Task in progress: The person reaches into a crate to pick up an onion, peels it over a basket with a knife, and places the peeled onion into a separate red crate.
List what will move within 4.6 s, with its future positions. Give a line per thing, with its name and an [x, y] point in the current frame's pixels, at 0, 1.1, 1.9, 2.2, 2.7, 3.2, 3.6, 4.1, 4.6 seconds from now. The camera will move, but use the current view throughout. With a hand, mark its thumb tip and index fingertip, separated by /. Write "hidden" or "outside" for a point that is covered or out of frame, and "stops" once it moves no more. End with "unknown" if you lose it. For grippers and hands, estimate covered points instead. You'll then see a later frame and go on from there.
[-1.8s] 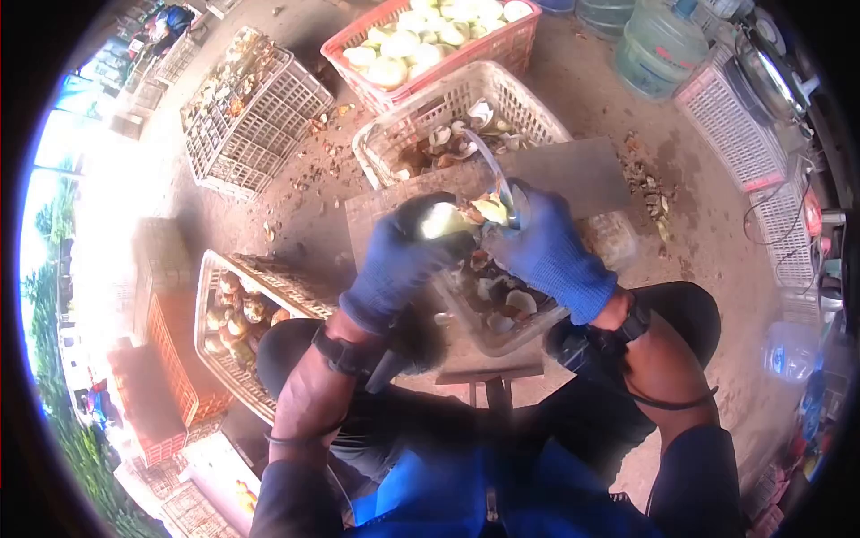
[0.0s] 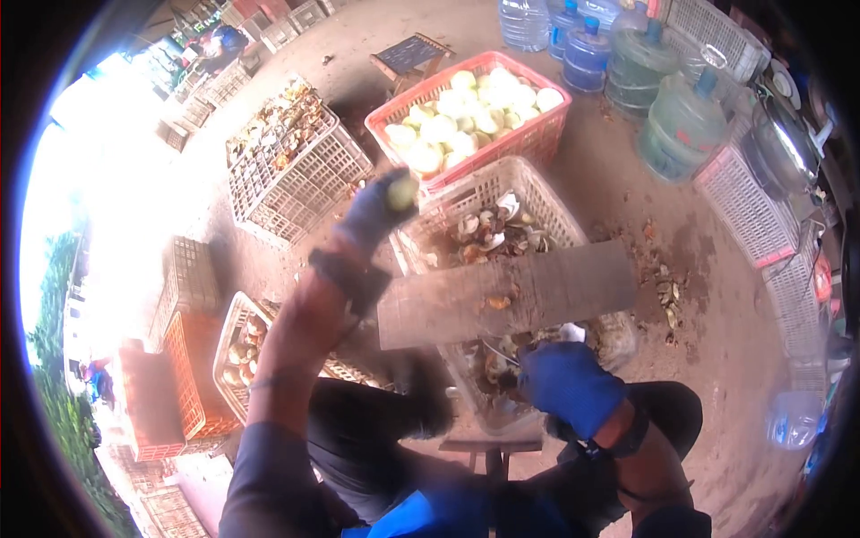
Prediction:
curved knife with blue handle: [513, 362] [474, 362] [435, 350] [433, 351] [440, 357] [429, 356] [422, 348] [411, 335] [428, 308]
round onion: hidden [259, 366] [259, 366] [259, 366] [259, 366] [253, 362] [248, 357] [240, 351] [322, 319]
left hand: [407, 185]/[408, 170] [291, 433]/[297, 434] [334, 379]/[316, 359] [332, 377]/[317, 358] [332, 380]/[314, 359] [266, 368]/[250, 357] [266, 364]/[256, 356] [241, 352]/[239, 335] [291, 313]/[320, 294]
right hand: [519, 386]/[533, 364] [484, 378]/[479, 358] [448, 369]/[441, 347] [445, 370]/[437, 346] [455, 378]/[444, 352] [444, 375]/[431, 348] [437, 367]/[425, 341] [427, 357]/[412, 336] [415, 342]/[417, 320]

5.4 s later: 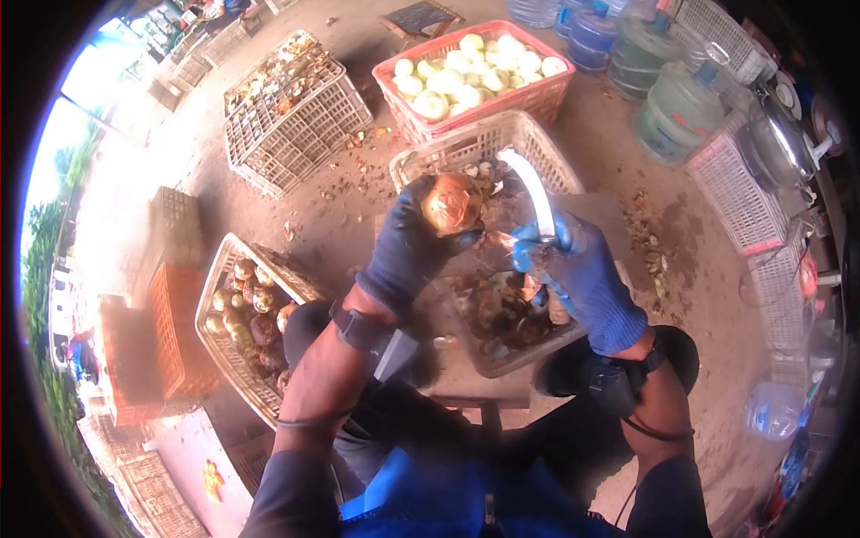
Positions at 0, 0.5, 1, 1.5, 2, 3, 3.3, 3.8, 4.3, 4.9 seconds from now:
curved knife with blue handle: [544, 222] [509, 240] [503, 255] [496, 283] [496, 266] [463, 269] [507, 212] [521, 206] [507, 214] [515, 221]
round onion: [451, 204] [443, 215] [445, 226] [449, 253] [442, 237] [450, 199] [440, 167] [470, 195] [469, 196] [482, 206]
left hand: [472, 215]/[470, 189] [427, 190]/[448, 184] [434, 198]/[456, 200] [453, 230]/[465, 231] [415, 195]/[462, 205] [427, 179]/[441, 172] [444, 192]/[433, 162] [477, 196]/[480, 180] [483, 202]/[466, 171] [479, 209]/[477, 182]
right hand: [523, 247]/[522, 239] [522, 261]/[516, 247] [511, 271]/[514, 254] [500, 294]/[502, 292] [499, 284]/[497, 274] [477, 253]/[452, 275] [492, 230]/[485, 235] [488, 234]/[493, 220] [482, 231]/[481, 226] [491, 233]/[486, 246]

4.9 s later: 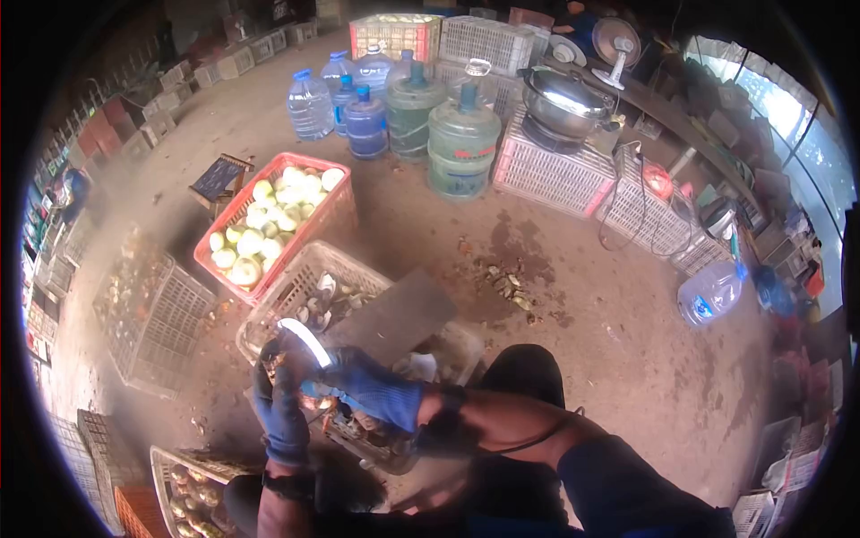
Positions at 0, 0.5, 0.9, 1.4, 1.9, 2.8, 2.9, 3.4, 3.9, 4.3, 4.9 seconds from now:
curved knife with blue handle: [321, 358] [330, 322] [346, 317] [335, 367] [329, 362] [336, 388] [337, 392] [338, 395] [337, 393] [335, 387] [332, 376]
round onion: [286, 363] [322, 393] [297, 394] [314, 408] [315, 393] [314, 393] [316, 392] [320, 389] [317, 391] [319, 390] [294, 385]
left hand: [283, 368]/[278, 344] [293, 385]/[315, 367] [266, 376]/[298, 361] [281, 380]/[309, 361] [295, 381]/[306, 374] [327, 404]/[301, 383] [329, 406]/[299, 382] [328, 400]/[302, 388] [335, 400]/[306, 387] [333, 398]/[305, 388] [303, 382]/[300, 376]
right hand: [307, 378]/[312, 387] [312, 350]/[314, 354] [333, 348]/[337, 344] [326, 384]/[342, 382] [325, 371]/[337, 395] [340, 398]/[346, 388] [343, 405]/[348, 393] [347, 412]/[351, 397] [347, 401]/[349, 397] [352, 403]/[353, 403] [376, 411]/[385, 405]

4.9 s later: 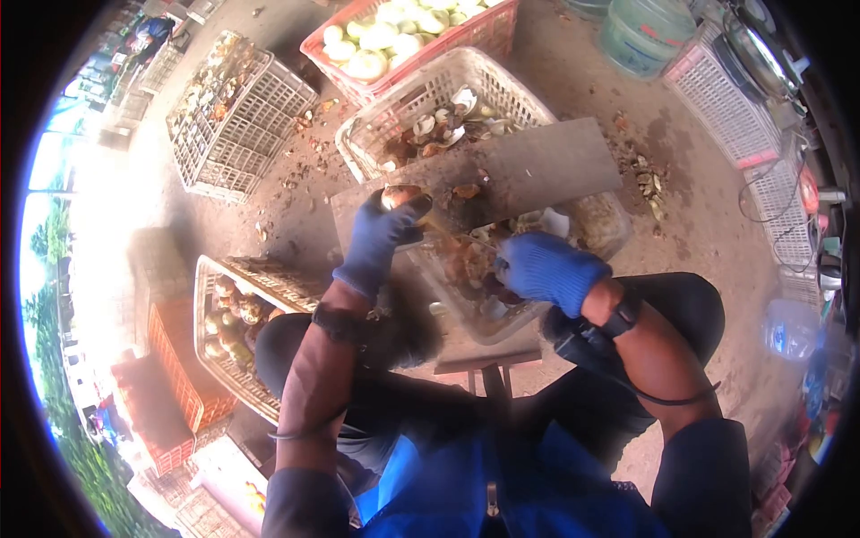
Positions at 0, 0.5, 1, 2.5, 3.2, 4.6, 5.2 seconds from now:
curved knife with blue handle: [465, 203] [474, 188] [476, 185] [483, 165] [481, 175] [486, 197] [485, 177]
round onion: [404, 202] [419, 185] [378, 166] [430, 199] [441, 214] [447, 242] [434, 246]
left hand: [419, 201]/[415, 192] [399, 179]/[426, 164] [348, 159]/[393, 149] [408, 182]/[448, 183] [465, 261]/[454, 195] [459, 277]/[455, 216] [441, 273]/[457, 201]
right hand: [498, 264]/[507, 260] [446, 218]/[466, 198] [458, 223]/[467, 208] [458, 224]/[469, 166] [463, 226]/[460, 188] [473, 232]/[474, 210] [477, 220]/[465, 205]

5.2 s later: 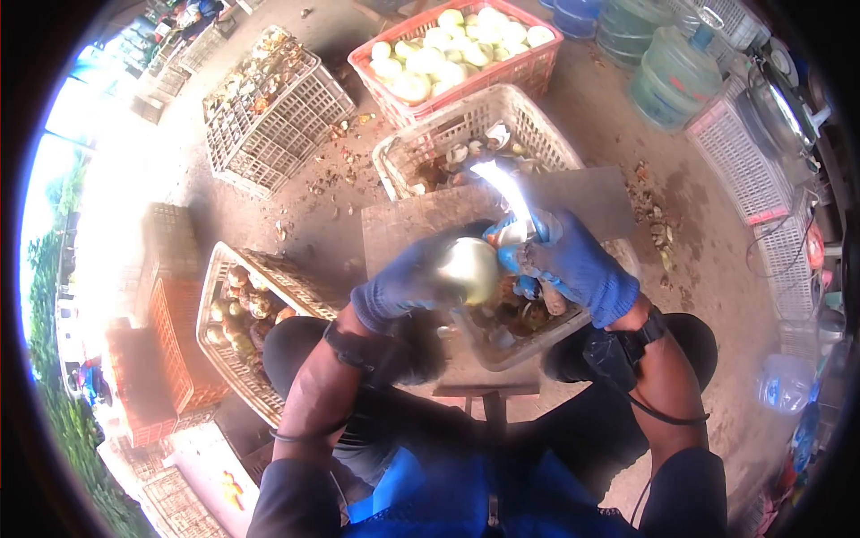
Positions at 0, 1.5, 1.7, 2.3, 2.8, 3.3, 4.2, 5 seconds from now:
round onion: [466, 269] [470, 260] [462, 252] [472, 248] [468, 238] [466, 228] [465, 252] [465, 245]
left hand: [471, 294]/[491, 231] [481, 284]/[485, 229] [474, 270]/[474, 219] [484, 273]/[480, 204] [493, 265]/[460, 192] [475, 259]/[463, 185] [478, 286]/[476, 201] [480, 288]/[470, 212]
right hand: [508, 250]/[498, 236] [506, 253]/[504, 227] [505, 250]/[505, 232] [511, 239]/[506, 244] [500, 242]/[492, 242] [484, 258]/[494, 219] [485, 263]/[487, 239] [489, 253]/[478, 242]

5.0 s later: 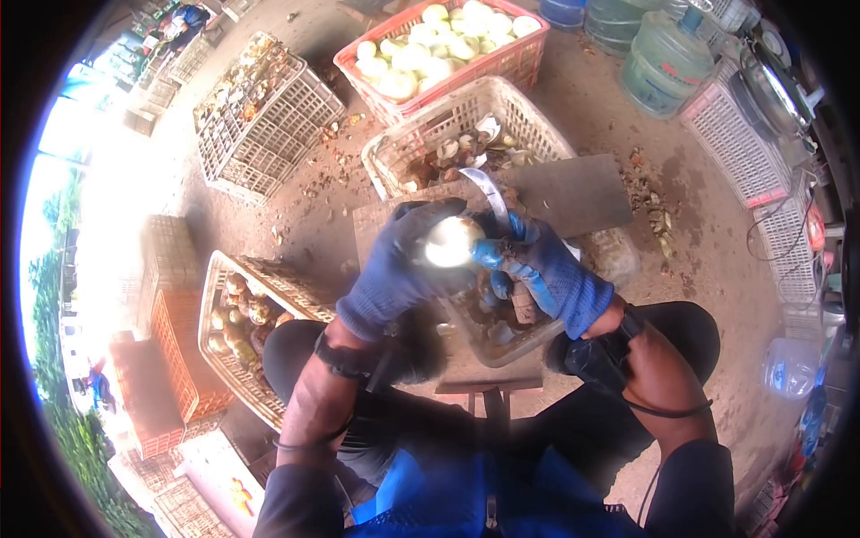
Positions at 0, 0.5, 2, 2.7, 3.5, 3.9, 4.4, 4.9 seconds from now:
curved knife with blue handle: [500, 215] [502, 203] [510, 218] [520, 221] [497, 236] [487, 242] [503, 210] [487, 224]
round onion: [453, 242] [445, 225] [441, 243] [421, 211] [438, 223] [430, 210] [437, 220] [453, 238]
left hand: [470, 285]/[457, 208] [447, 256]/[448, 190] [454, 285]/[459, 203] [377, 204]/[438, 186] [459, 253]/[449, 182] [430, 219]/[438, 178] [421, 217]/[453, 195] [451, 240]/[470, 210]
right hand: [476, 249]/[467, 238] [464, 249]/[474, 210] [487, 259]/[484, 247] [509, 253]/[517, 232] [498, 261]/[509, 258] [485, 270]/[498, 272] [472, 249]/[490, 212] [475, 262]/[487, 229]

